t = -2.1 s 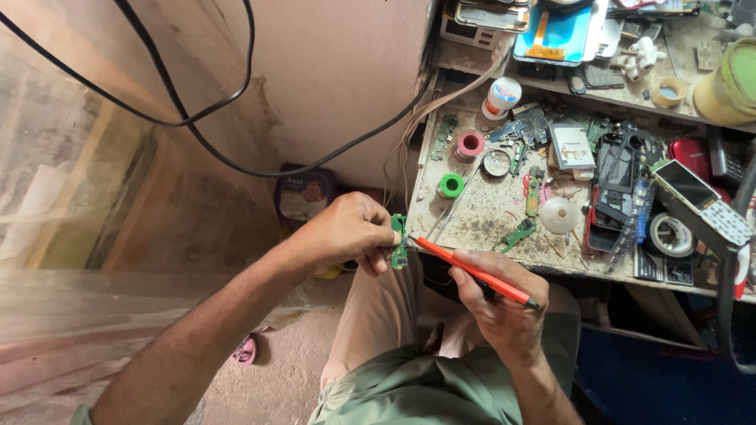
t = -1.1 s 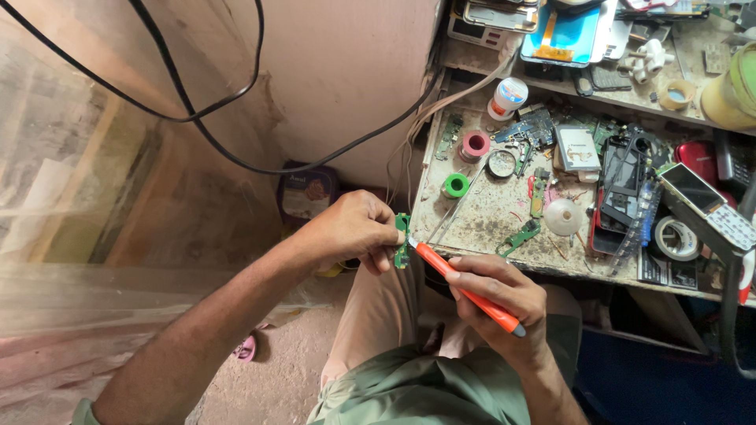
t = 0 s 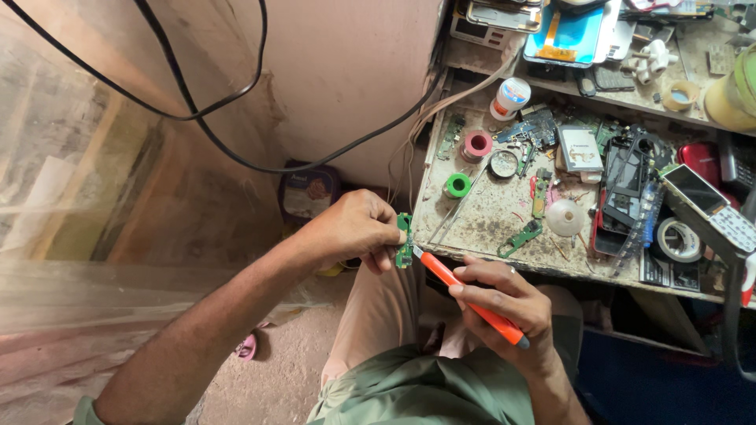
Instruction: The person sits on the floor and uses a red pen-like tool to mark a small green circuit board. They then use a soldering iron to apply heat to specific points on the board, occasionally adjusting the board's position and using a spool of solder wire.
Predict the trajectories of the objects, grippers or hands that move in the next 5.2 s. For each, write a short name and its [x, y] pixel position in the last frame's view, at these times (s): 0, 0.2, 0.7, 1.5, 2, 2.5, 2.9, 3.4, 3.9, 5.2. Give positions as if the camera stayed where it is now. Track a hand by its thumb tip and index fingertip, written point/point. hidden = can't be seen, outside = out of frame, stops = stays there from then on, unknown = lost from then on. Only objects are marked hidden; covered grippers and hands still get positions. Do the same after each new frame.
orange-red utility knife: [470, 296] [467, 296] [469, 295] [471, 295] [486, 259] [485, 255] [511, 260] [687, 221] [663, 178] outside
metal tweezers: [461, 201] [461, 201] [461, 201] [461, 201] [461, 201] [461, 201] [461, 201] [461, 201] [461, 201] [478, 196]
right hand: [463, 303]/[454, 288] [461, 306]/[451, 289] [463, 304]/[453, 287] [460, 297]/[456, 283] [472, 261]/[472, 242] [469, 255]/[469, 238] [502, 257]/[502, 240] [669, 239]/[677, 208] [648, 212]/[621, 178] [479, 210]/[488, 212]

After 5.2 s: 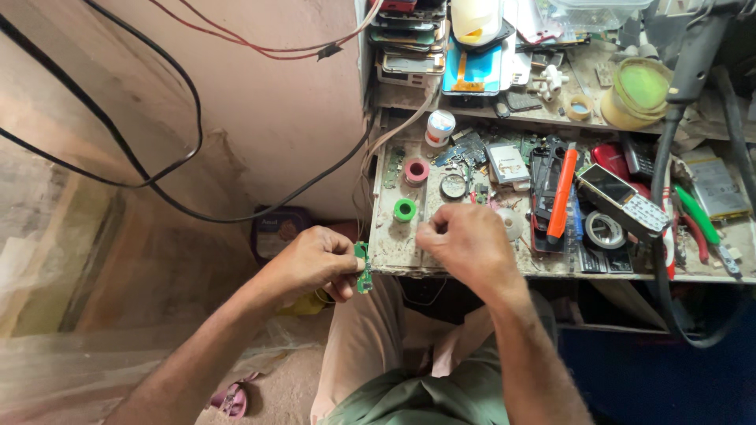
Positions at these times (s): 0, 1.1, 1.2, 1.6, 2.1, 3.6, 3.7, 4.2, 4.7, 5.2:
small green circuit board: [363, 267] [479, 403] [485, 405] hidden hidden [370, 266] stops
blue-handled soldering iron: hidden hidden hidden hidden hidden [502, 282] [486, 292] [470, 298] [461, 302] [458, 300]
metal tweezers: [425, 215] [439, 184] stops
left hand: [361, 261]/[354, 275] [476, 402]/[471, 407] [482, 411]/[478, 414] [501, 424]/[496, 422] outside/[496, 423] [368, 261]/[365, 272] [367, 261]/[363, 272] [365, 261]/[360, 272] [361, 263]/[355, 275] [360, 262]/[354, 275]
right hand: [422, 230]/[433, 230] [443, 37]/[475, 42] unknown

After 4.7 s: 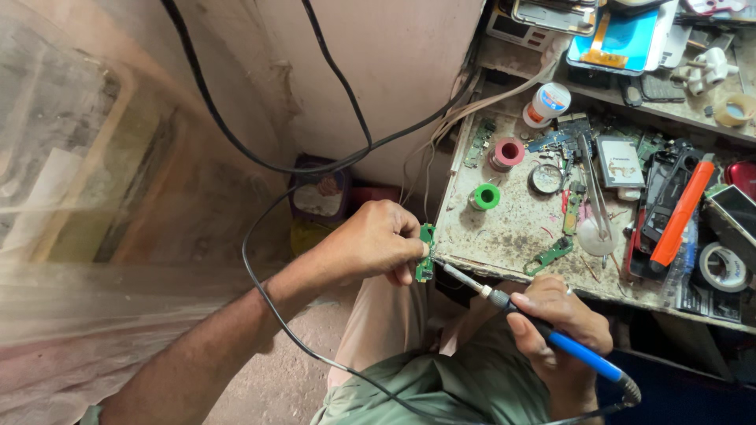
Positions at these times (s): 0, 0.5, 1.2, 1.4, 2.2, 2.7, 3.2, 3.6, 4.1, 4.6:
blue-handled soldering iron: [534, 323] [530, 321] [534, 317] [530, 318] [532, 317] [534, 308] [532, 307] [529, 307] [530, 305] [536, 303]
right hand: [511, 314]/[520, 297] [508, 309]/[515, 294] [511, 308]/[516, 293] [509, 308]/[514, 294] [510, 307]/[516, 291] [516, 303]/[520, 284] [511, 302]/[517, 280] [508, 302]/[513, 282] [509, 299]/[512, 281] [515, 297]/[515, 276]

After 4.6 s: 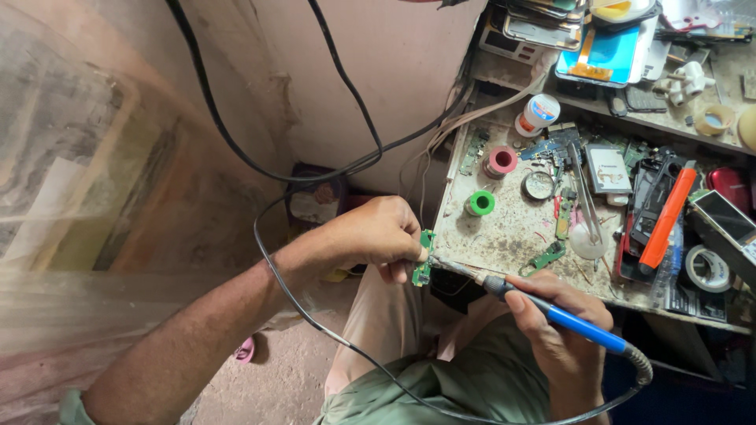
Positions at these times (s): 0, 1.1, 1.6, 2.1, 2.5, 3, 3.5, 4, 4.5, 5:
right hand: [511, 299]/[511, 278] [524, 289]/[522, 274] [514, 290]/[513, 275] [516, 293]/[517, 277] [509, 292]/[510, 274] [504, 293]/[505, 276] [512, 290]/[512, 273] [505, 289]/[507, 274] [519, 292]/[520, 276] [510, 299]/[509, 284]

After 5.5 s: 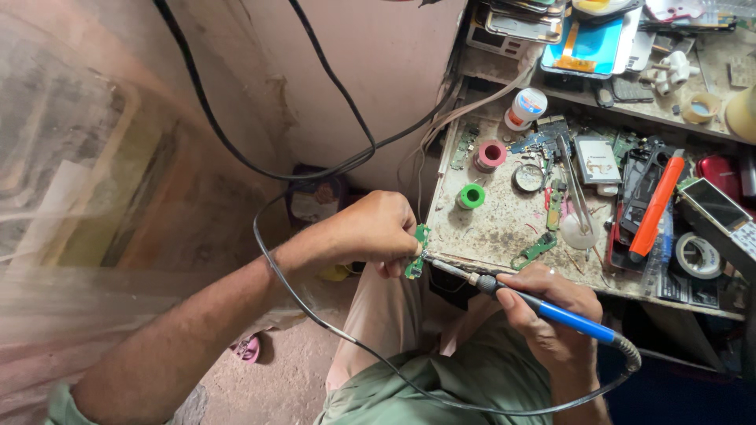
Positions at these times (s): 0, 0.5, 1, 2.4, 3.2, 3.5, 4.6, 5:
small green circuit board: [417, 251] [418, 250] [416, 250] [438, 303] [439, 309] [439, 310] [445, 314] [438, 281]
blue-handled soldering iron: [523, 301] [534, 297] [550, 300] [508, 331] [508, 333] [508, 334] [516, 333] [541, 325]
left hand: [411, 251]/[406, 261] [412, 249]/[408, 258] [413, 248]/[404, 257] [430, 335]/[440, 308] [427, 342]/[440, 315] [427, 342]/[440, 315] [432, 341]/[445, 316] [430, 298]/[427, 289]
right hand: [502, 294]/[503, 279] [516, 291]/[516, 275] [534, 293]/[531, 274] [460, 328]/[488, 301] [461, 333]/[495, 313] [463, 333]/[495, 314] [471, 332]/[505, 312] [497, 327]/[529, 303]

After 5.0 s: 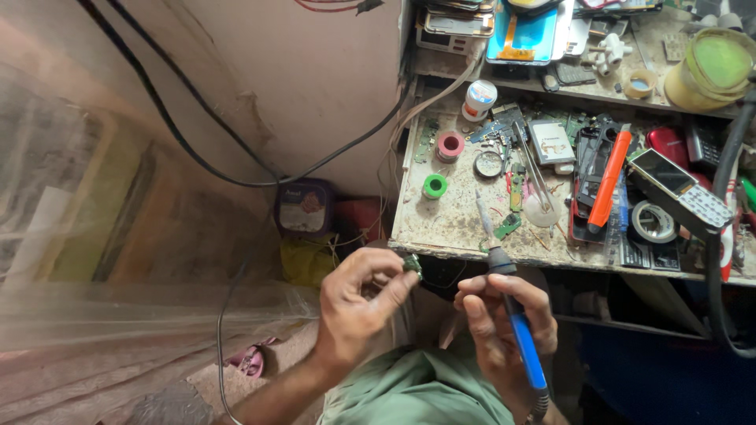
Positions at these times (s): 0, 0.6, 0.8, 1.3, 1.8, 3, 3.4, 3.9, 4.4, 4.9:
small green circuit board: [412, 266] [398, 245] [398, 248] [389, 242] stops
blue-handled soldering iron: [510, 296] [515, 290] [531, 287] [516, 274] [494, 278] [486, 281] [501, 281] [570, 280] [631, 300] [621, 302]
left hand: [406, 282]/[402, 274] [392, 242]/[387, 231] [394, 246]/[386, 222] [385, 246]/[385, 226] [386, 247]/[390, 230] stops
right hand: [471, 303]/[498, 277] [496, 293]/[504, 266] [526, 303]/[523, 254] [505, 276]/[503, 252] [478, 276]/[483, 257] [468, 278]/[471, 262] [486, 275]/[488, 263] [554, 270]/[554, 264] [621, 289]/[624, 283] [603, 289]/[604, 284]

